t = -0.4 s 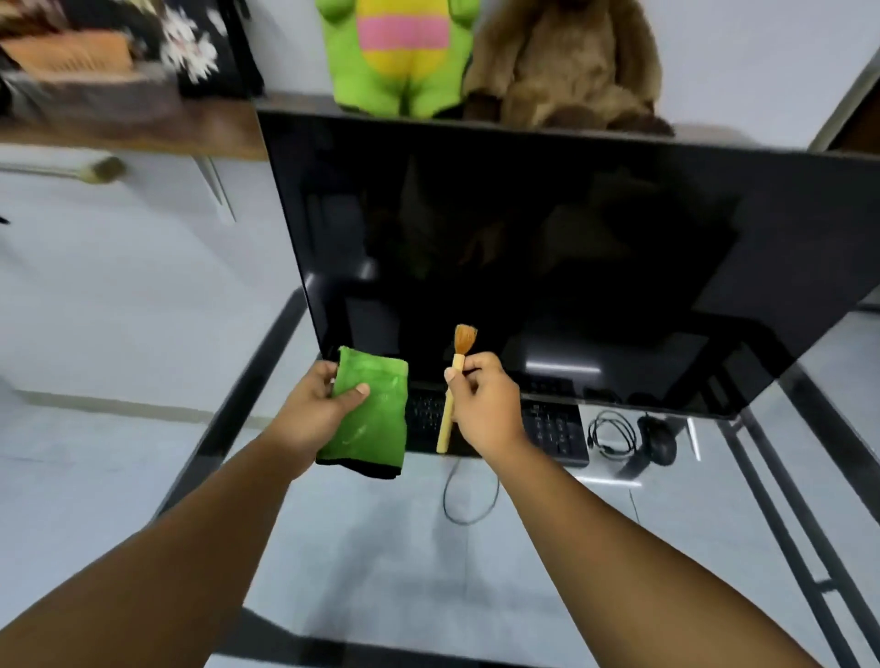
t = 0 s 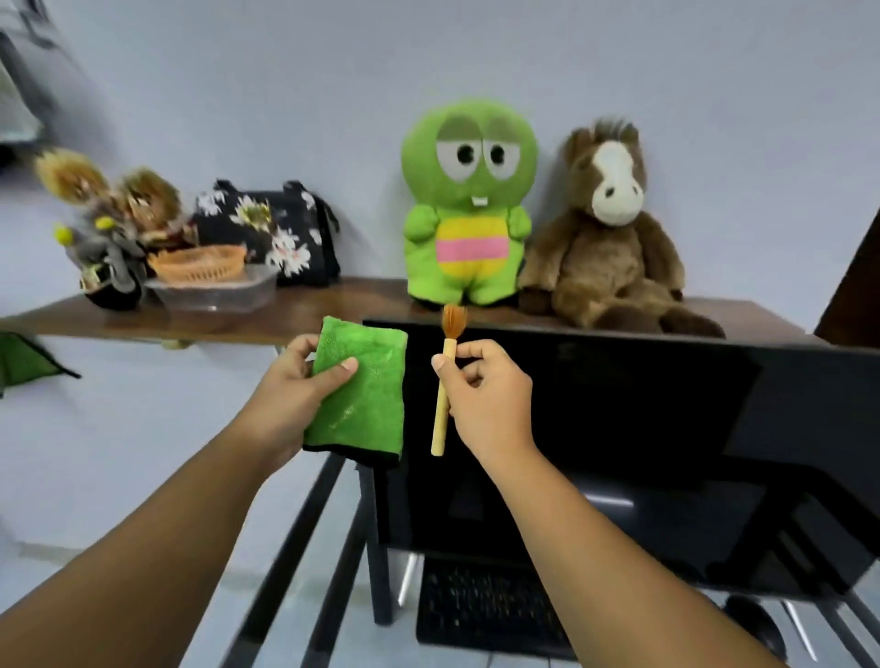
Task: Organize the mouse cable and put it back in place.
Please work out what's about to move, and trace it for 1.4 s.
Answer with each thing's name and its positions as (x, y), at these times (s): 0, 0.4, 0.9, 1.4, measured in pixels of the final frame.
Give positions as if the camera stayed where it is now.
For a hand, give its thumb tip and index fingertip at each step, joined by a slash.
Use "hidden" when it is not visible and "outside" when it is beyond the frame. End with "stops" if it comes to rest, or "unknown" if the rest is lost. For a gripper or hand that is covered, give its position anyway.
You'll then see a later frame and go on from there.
folded green cloth: (359, 390) (318, 272) (321, 299) (315, 304)
small wooden-handled brush: (445, 380) (375, 254) (382, 307) (378, 305)
left hand: (354, 365)/(346, 349) (321, 252)/(310, 238) (325, 295)/(305, 274) (319, 264)/(309, 245)
right hand: (438, 356)/(451, 359) (372, 228)/(388, 235) (379, 289)/(390, 293) (382, 258)/(406, 269)

